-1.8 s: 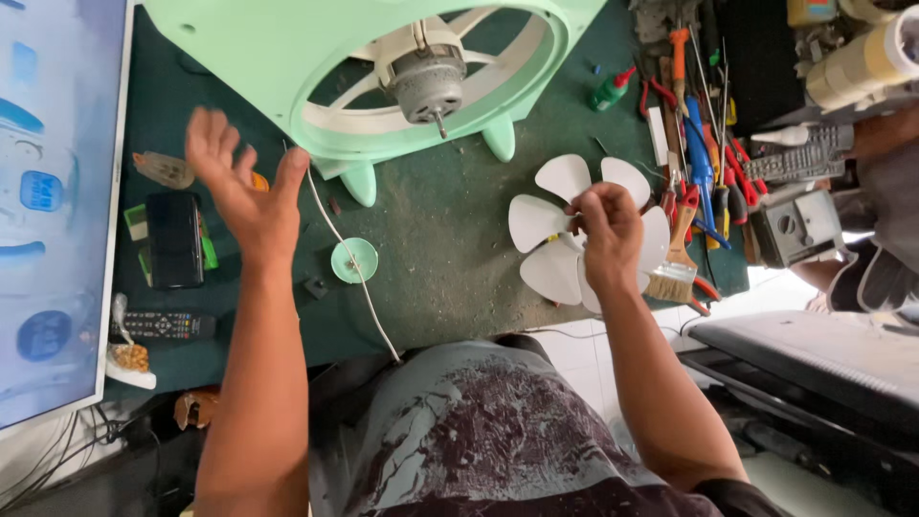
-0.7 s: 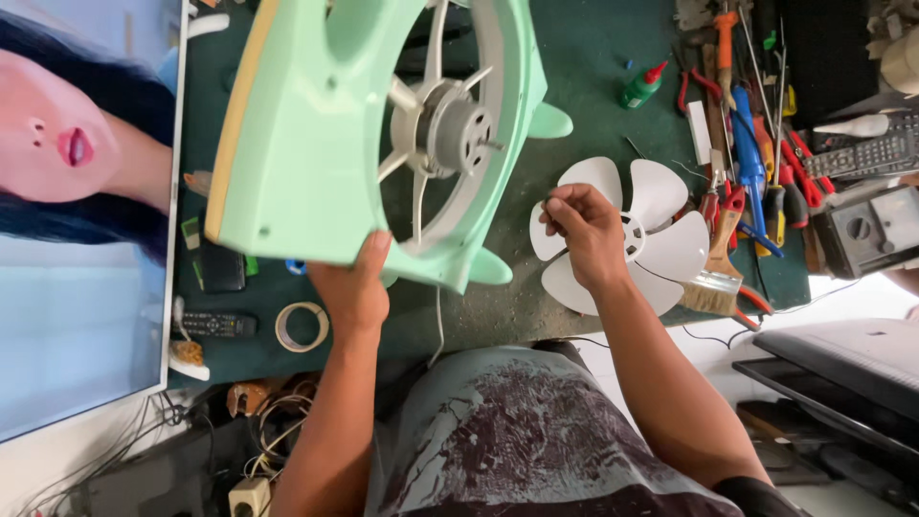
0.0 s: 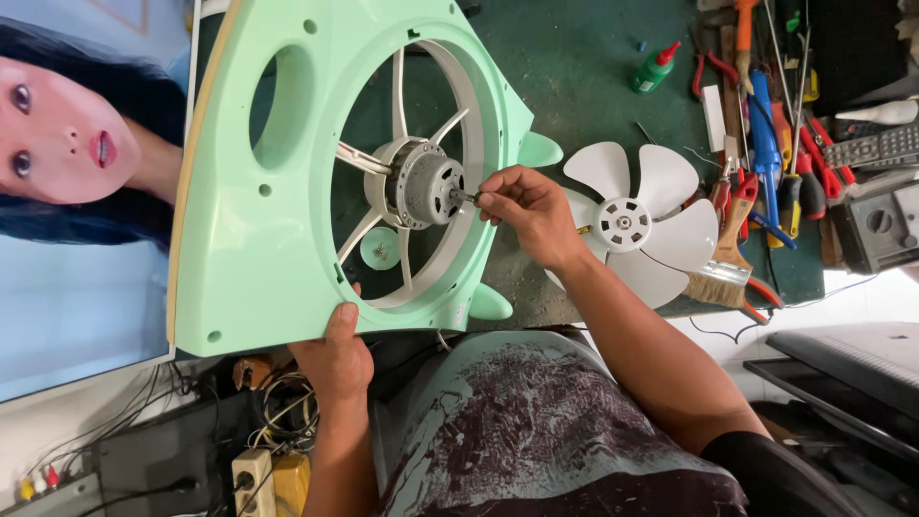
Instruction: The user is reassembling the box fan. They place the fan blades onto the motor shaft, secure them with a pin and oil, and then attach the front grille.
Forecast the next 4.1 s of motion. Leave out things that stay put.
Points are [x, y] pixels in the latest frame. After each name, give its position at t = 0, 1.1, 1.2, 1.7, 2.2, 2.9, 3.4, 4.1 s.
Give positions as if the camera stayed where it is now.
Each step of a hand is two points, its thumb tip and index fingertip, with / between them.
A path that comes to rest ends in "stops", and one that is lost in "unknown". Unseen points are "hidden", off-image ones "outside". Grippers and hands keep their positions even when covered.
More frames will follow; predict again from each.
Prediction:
mint green box fan housing with motor: [352, 172] [353, 173] [347, 176] [359, 184] [328, 175] [332, 188] [319, 197] [312, 202]
green oil bottle with red nozzle: [653, 69] [653, 69] [653, 69] [653, 69] [653, 69] [480, 127] [423, 152] [423, 150]
left hand: [350, 311]/[302, 279] [354, 315]/[294, 285] [355, 317]/[293, 288] [371, 323]/[310, 291] [317, 320]/[319, 314] [356, 300]/[287, 281] [343, 289]/[276, 267] [328, 287]/[268, 267]
right hand: [484, 206]/[486, 197] [477, 209]/[474, 199] [477, 215]/[474, 198] [485, 214]/[485, 199] [630, 100]/[673, 74] [499, 145]/[474, 109] [457, 161]/[420, 144] [460, 156]/[421, 142]

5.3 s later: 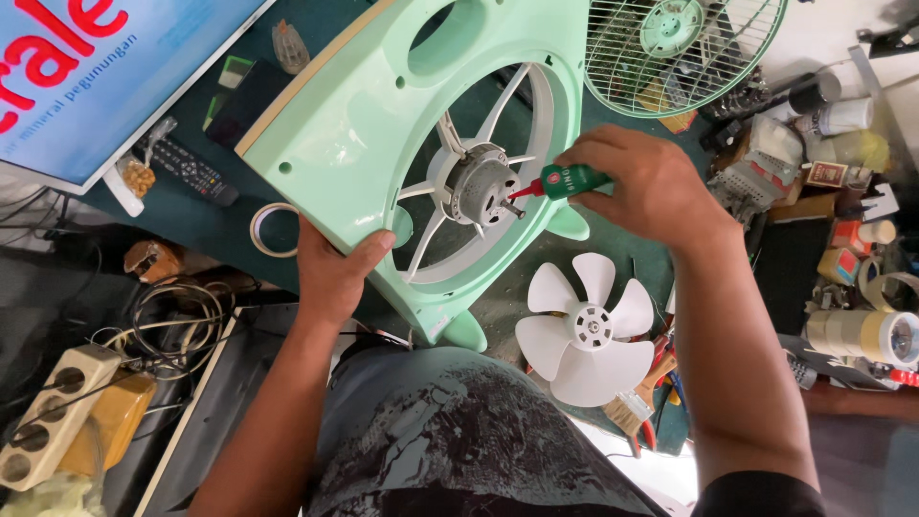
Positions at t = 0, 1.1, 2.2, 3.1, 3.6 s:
mint green box fan housing with motor: [424, 155] [444, 166] [459, 179] [482, 191] [487, 203]
green oil bottle with red nozzle: [566, 181] [647, 222] stops
left hand: [393, 241]/[330, 183] [404, 286]/[356, 222] [435, 302]/[392, 233] [450, 325]/[414, 262] [458, 326]/[427, 267]
right hand: [574, 207]/[566, 172] [651, 238]/[682, 245] [545, 259]/[551, 253] [540, 259]/[550, 252] [545, 267]/[557, 254]

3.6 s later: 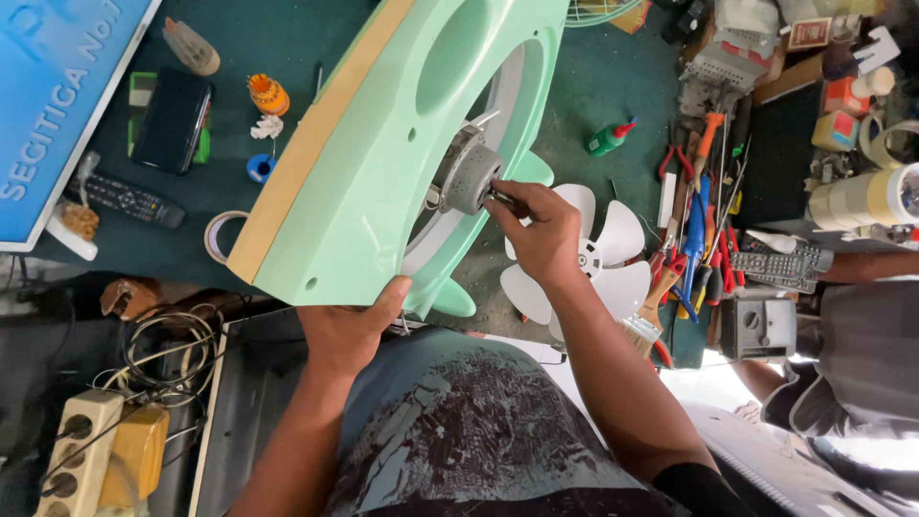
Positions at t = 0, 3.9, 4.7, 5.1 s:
mint green box fan housing with motor: [402, 158] hidden [436, 135] [426, 139]
right hand: [492, 211]/[501, 194] [483, 216]/[484, 204] [500, 220]/[515, 198] [493, 213]/[502, 200]

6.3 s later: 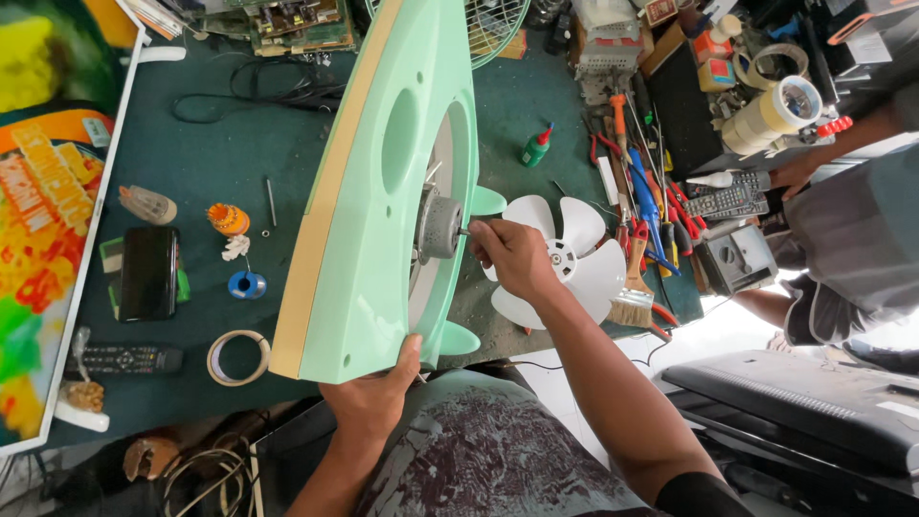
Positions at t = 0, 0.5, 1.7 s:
right hand: [477, 231]/[479, 262] [470, 245]/[471, 240] [464, 244]/[464, 238]

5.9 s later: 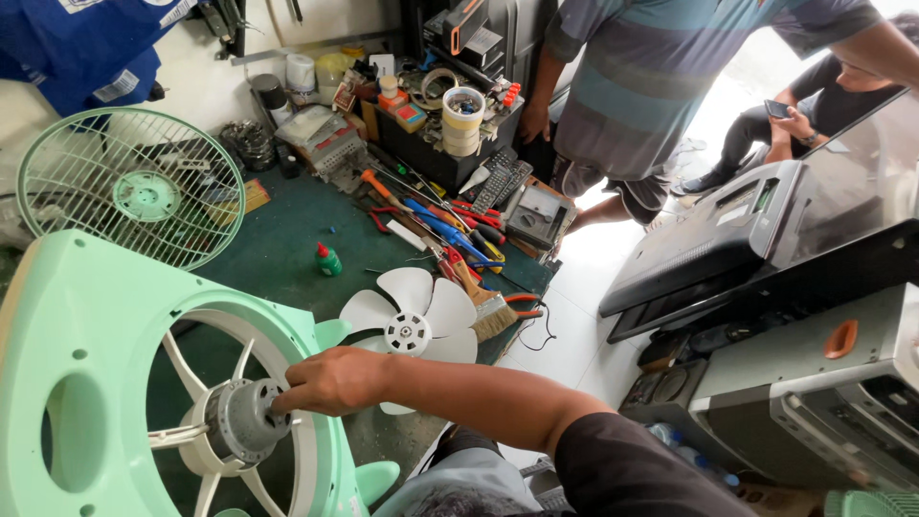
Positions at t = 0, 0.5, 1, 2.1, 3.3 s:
mint green box fan housing with motor: hidden [167, 448] [191, 447] [124, 483] [85, 514]
right hand: [292, 409]/[279, 413] [312, 403]/[305, 392] [302, 401]/[328, 397] [460, 301]/[471, 325] [527, 350]/[517, 354]

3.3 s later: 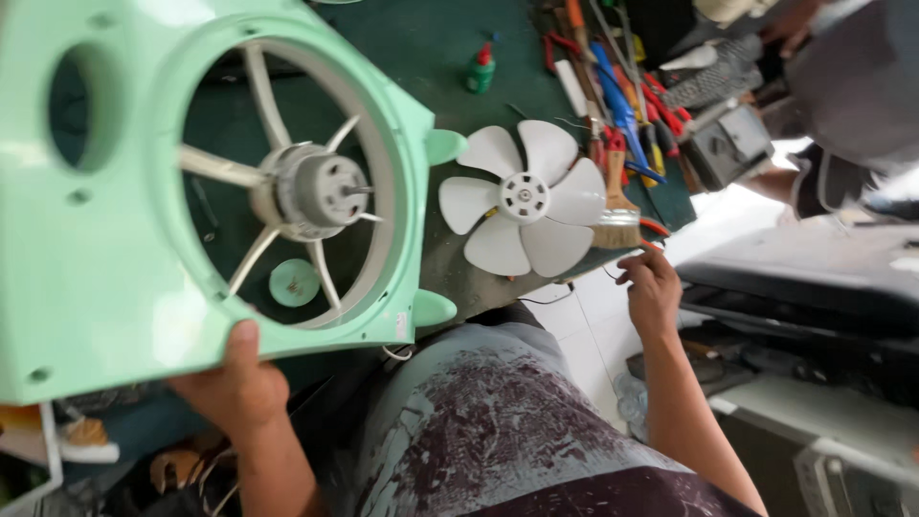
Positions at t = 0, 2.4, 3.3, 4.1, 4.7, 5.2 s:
mint green box fan housing with motor: [201, 194] [464, 102] [305, 186] stops
small thin metal pin: hidden hidden hidden [487, 286] [444, 196] [402, 189]
left hand: [251, 322]/[204, 310] [226, 251]/[215, 253] [428, 330]/[416, 329] [486, 299]/[483, 290] [421, 237]/[411, 227] [417, 212]/[414, 203]
right hand: [641, 282]/[626, 279] [611, 380]/[617, 379] [472, 307]/[467, 304] [507, 290]/[501, 284] [459, 197]/[456, 196] [413, 186]/[413, 186]

